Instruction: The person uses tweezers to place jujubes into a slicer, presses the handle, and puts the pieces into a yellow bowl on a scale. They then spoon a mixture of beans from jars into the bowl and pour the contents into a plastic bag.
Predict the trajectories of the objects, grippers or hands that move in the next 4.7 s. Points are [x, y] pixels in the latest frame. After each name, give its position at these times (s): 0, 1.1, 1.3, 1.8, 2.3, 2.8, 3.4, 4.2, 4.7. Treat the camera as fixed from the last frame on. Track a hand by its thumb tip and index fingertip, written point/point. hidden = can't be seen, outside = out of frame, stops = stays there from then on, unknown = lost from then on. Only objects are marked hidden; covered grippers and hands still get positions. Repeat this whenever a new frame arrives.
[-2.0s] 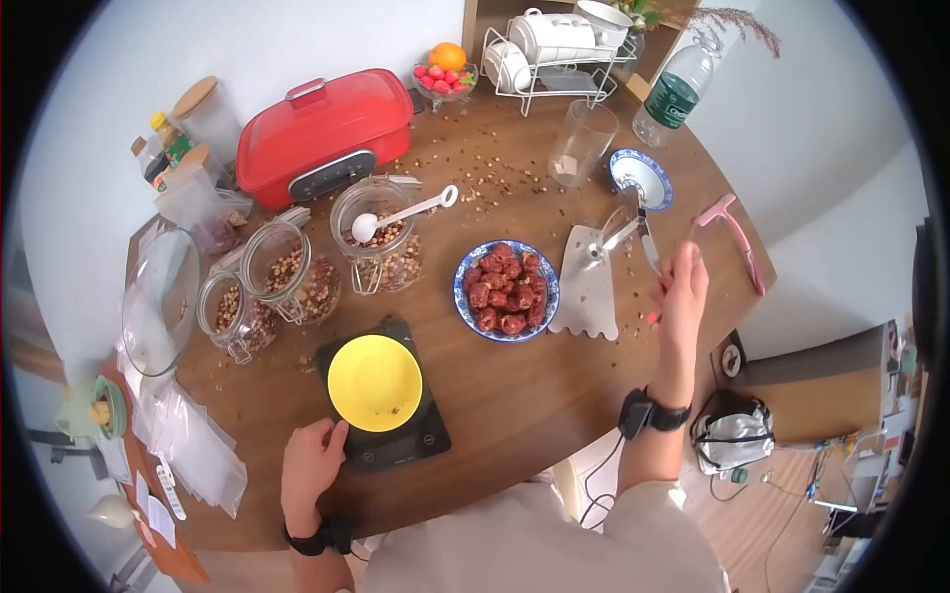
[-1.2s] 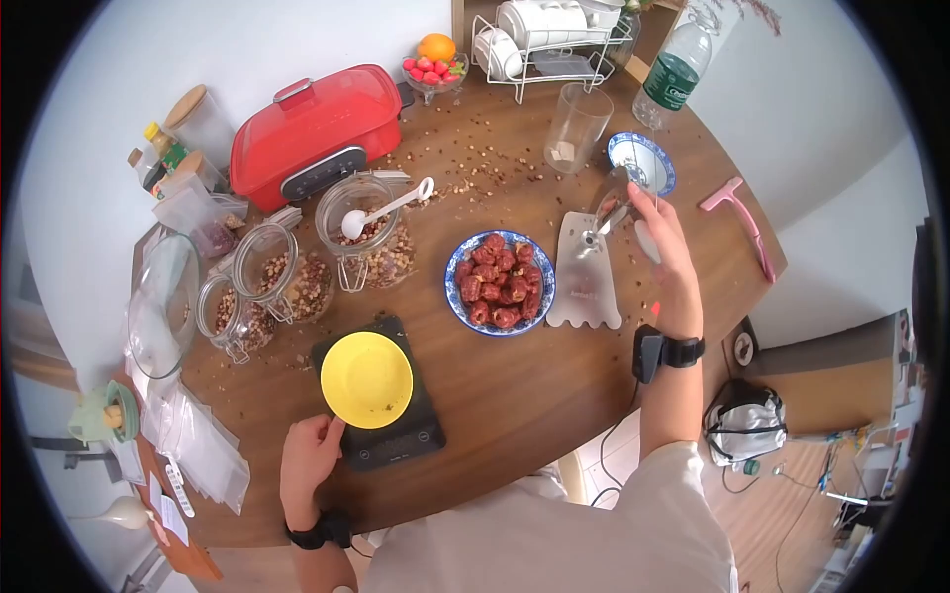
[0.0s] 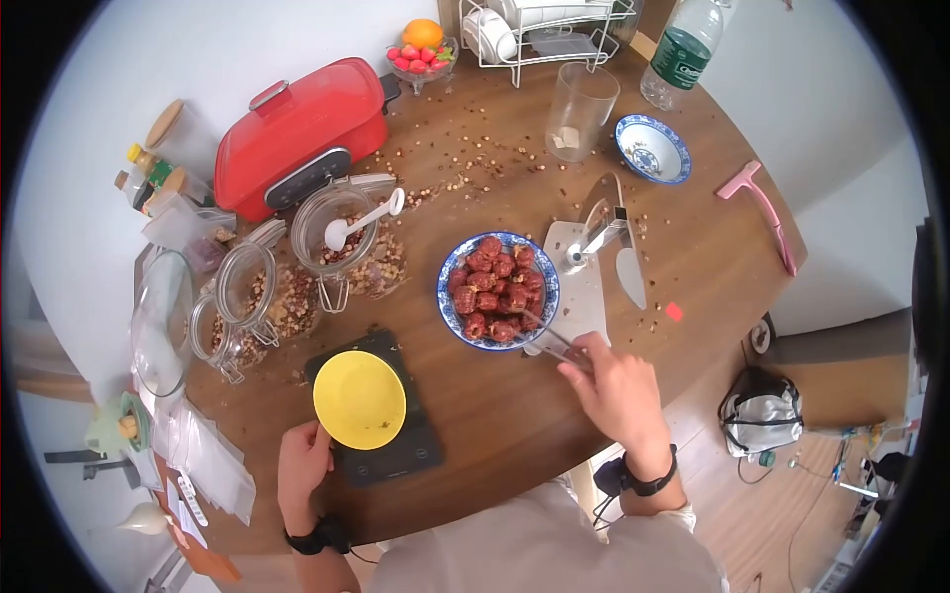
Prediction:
metal tweezers: [554, 342] [557, 318] [570, 324] [586, 326] [595, 318] [565, 342] [594, 306] [598, 286] [597, 285]
metal lever slicer: [585, 268] [585, 268] [585, 268] [585, 268] [585, 268] [556, 298] [568, 308] [565, 294] [543, 307]
dried red jujube: hidden [529, 297] [534, 293] [562, 297] [577, 287] [547, 316] [588, 291] [607, 263] [593, 270]
left hand: [327, 422]/[329, 448] [498, 459]/[503, 459] [511, 362]/[538, 363] [492, 307]/[513, 307] [530, 337]/[527, 306] [514, 379]/[517, 355] [516, 366]/[518, 352] [584, 356]/[566, 344] [560, 359]/[538, 348]
right hand: [565, 367]/[583, 348] [572, 339]/[583, 322] [579, 345]/[590, 323] [594, 349]/[606, 330] [605, 335]/[613, 321] [582, 362]/[586, 345] [608, 326]/[620, 313] [639, 300]/[638, 302] [620, 296]/[632, 295]

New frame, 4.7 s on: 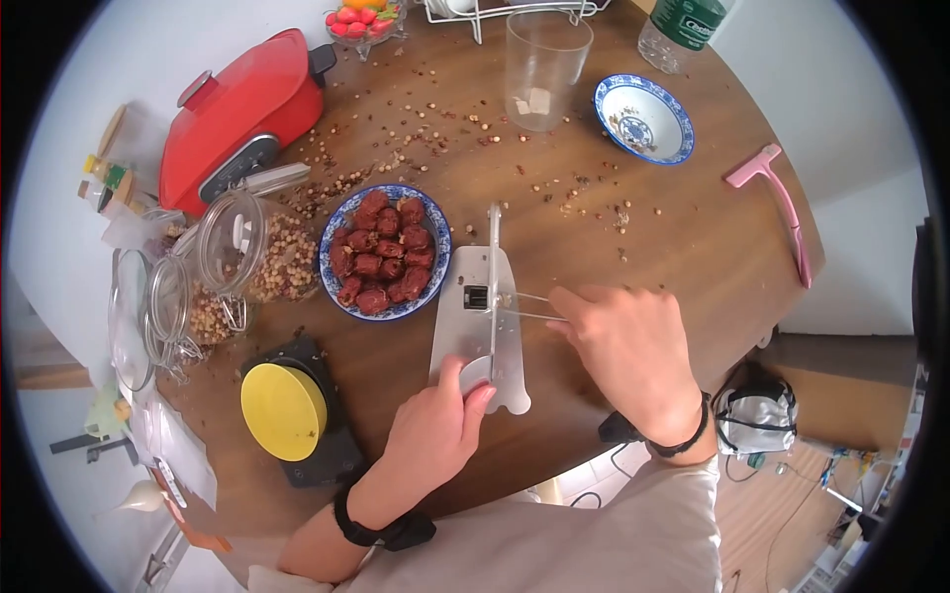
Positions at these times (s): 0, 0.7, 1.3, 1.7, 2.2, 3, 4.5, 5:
metal tweezers: [537, 305] [534, 315] [348, 436] [345, 403] [306, 399] [417, 353] [533, 322] [536, 321]
dried red jujube: [483, 304] [467, 311] [308, 416] [230, 419] stops
left hand: [486, 390]/[464, 371] [488, 412]/[476, 457] outside/[479, 586] [384, 487]/[376, 468] [360, 475]/[332, 433] [310, 500]/[305, 456] [466, 405]/[470, 404] [465, 417]/[452, 377]
right hand: [568, 322]/[584, 322] [560, 332]/[577, 331] [368, 456]/[361, 428] [360, 433]/[363, 409] [317, 431]/[318, 418] [434, 380]/[446, 354] [549, 346]/[563, 336] [558, 347]/[569, 336]

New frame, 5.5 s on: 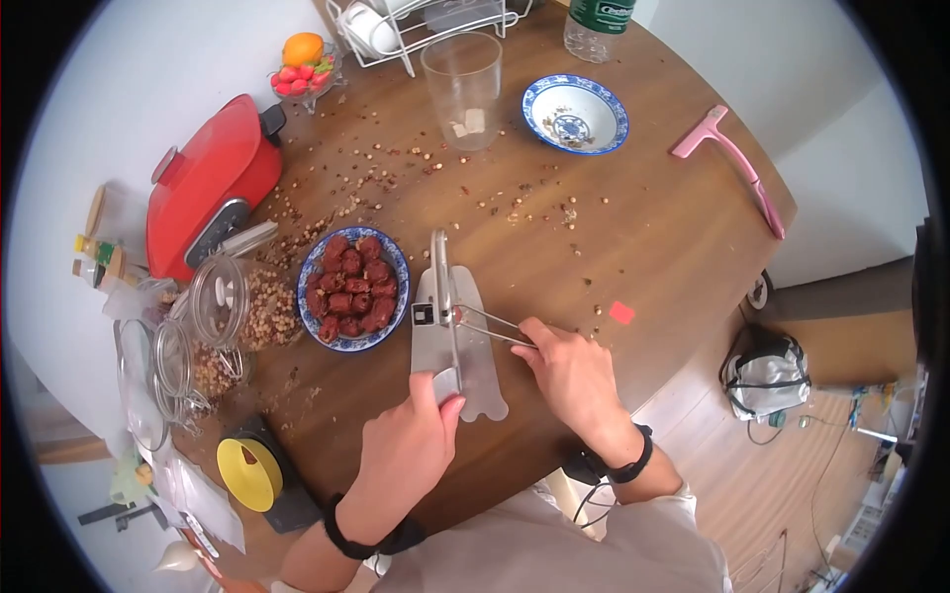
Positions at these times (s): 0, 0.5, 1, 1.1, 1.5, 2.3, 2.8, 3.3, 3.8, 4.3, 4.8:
metal tweezers: [499, 329] [503, 327] [530, 351] [538, 361] [493, 404] [270, 463] [347, 434] [344, 416] [379, 361] [362, 351] [503, 395]
dried red jujube: [456, 314] [454, 310] [453, 312] [453, 329] [454, 379] [268, 487] stops
dried red jujube: hidden hidden hidden hidden hidden hidden hidden hidden hidden [325, 329] [434, 349]
left hand: [453, 404]/[429, 385] [457, 402]/[431, 385] [418, 416]/[424, 389] [392, 431]/[410, 406] [413, 533]/[416, 522] [350, 577]/[355, 566] [356, 570]/[359, 561] [383, 565]/[385, 553] [416, 553]/[418, 540] [416, 550]/[419, 535] [385, 502]/[400, 491]
right hand: [522, 347]/[534, 338] [522, 348]/[535, 340] [519, 358]/[526, 342] [525, 368]/[532, 351] [503, 435]/[511, 421] [289, 486]/[282, 470] [366, 459]/[367, 445] [358, 441]/[362, 424] [392, 394]/[405, 371] [377, 376]/[387, 358] [496, 406]/[506, 386]

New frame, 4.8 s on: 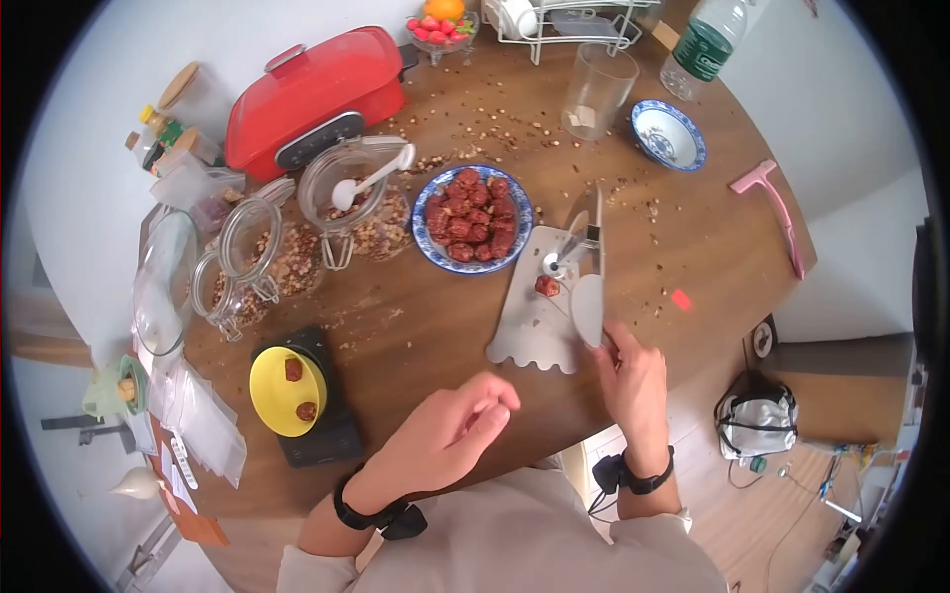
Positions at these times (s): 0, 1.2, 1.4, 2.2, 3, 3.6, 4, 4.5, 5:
metal tweezers: [600, 335] [599, 288] [602, 288] [597, 285] [599, 287] [610, 296] [558, 357] [355, 397] [370, 361]
metal lever slicer: [552, 286] [556, 278] [555, 280] [567, 287] [557, 287] [583, 297] [579, 289] [526, 296] [526, 296]
dried red jujube: [546, 285] [552, 270] [555, 270] [550, 266] [555, 266] [571, 269] [463, 319] [328, 378] [314, 404]
left hand: [506, 408]/[509, 405] [556, 336]/[543, 326] [553, 334]/[542, 315] [567, 326]/[551, 309] [552, 330]/[538, 318] [573, 283]/[584, 293] [559, 300]/[555, 336] [462, 535]/[437, 524] [337, 522]/[325, 516]
right hand: [592, 344]/[602, 328] [615, 311]/[625, 297] [616, 307]/[629, 303] [617, 306]/[625, 299] [615, 305]/[630, 302] [628, 322]/[637, 309] [581, 374]/[584, 348] [383, 411]/[371, 383] [383, 388]/[391, 373]

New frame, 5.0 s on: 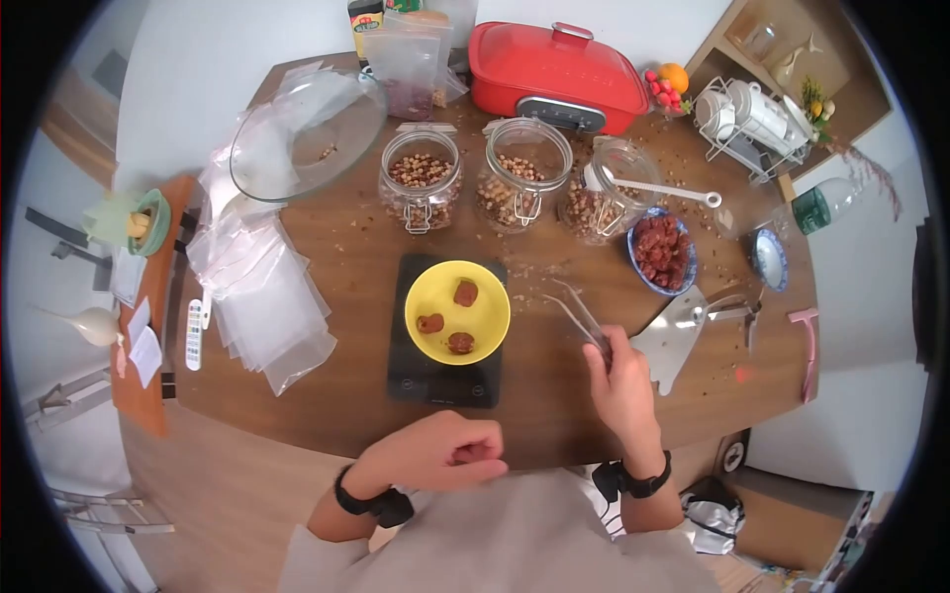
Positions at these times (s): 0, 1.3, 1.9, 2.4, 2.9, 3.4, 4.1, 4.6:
metal tweezers: [582, 320] [676, 306] [655, 304] [670, 317] stops
clear plastic zip bag: hidden hidden [271, 317] [284, 318] [295, 329] [369, 332] [448, 346] [422, 357]
left hand: [501, 470]/[479, 461] [442, 344]/[433, 314] [279, 320]/[267, 301] [262, 280]/[262, 272] [286, 287]/[278, 292] [353, 308]/[341, 307] [429, 341]/[437, 334] [369, 348]/[383, 341]
right hand: [587, 348]/[597, 338] [654, 331]/[669, 330] [644, 315]/[661, 306] [640, 327]/[664, 312] [644, 317]/[647, 314] [524, 254]/[513, 257] [497, 341]/[479, 331] [485, 344]/[472, 332]

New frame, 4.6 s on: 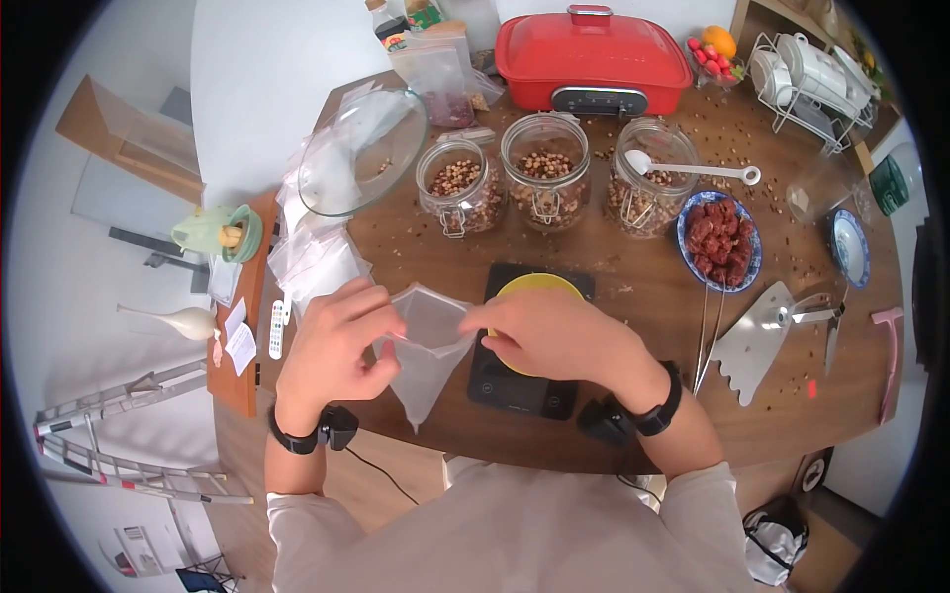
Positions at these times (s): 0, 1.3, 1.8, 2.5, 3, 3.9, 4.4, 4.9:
yellow bowl: [536, 307] [537, 250] [533, 239] [520, 225] [572, 200] [536, 325] [548, 317] [548, 317]
dried red jujube: hidden [540, 283] [543, 257] hidden hidden hidden hidden hidden
dried red jujube: hidden [513, 258] [510, 236] hidden hidden hidden hidden hidden
clear plastic zip bag: [427, 353] [496, 347] [513, 334] [520, 312] [496, 287] [358, 295] stops
left hand: [381, 343]/[388, 337] [466, 323]/[473, 316] [488, 314]/[489, 302] [498, 307]/[497, 293] [455, 298]/[450, 295] [420, 339]/[410, 333] [493, 406]/[467, 389] [500, 405]/[469, 397]
right hand: [492, 343]/[480, 331] [580, 229]/[625, 264] [565, 249]/[624, 263] [564, 273]/[612, 258] [618, 220]/[685, 255] [579, 302]/[595, 322] [599, 375]/[602, 378] [664, 358]/[675, 360]

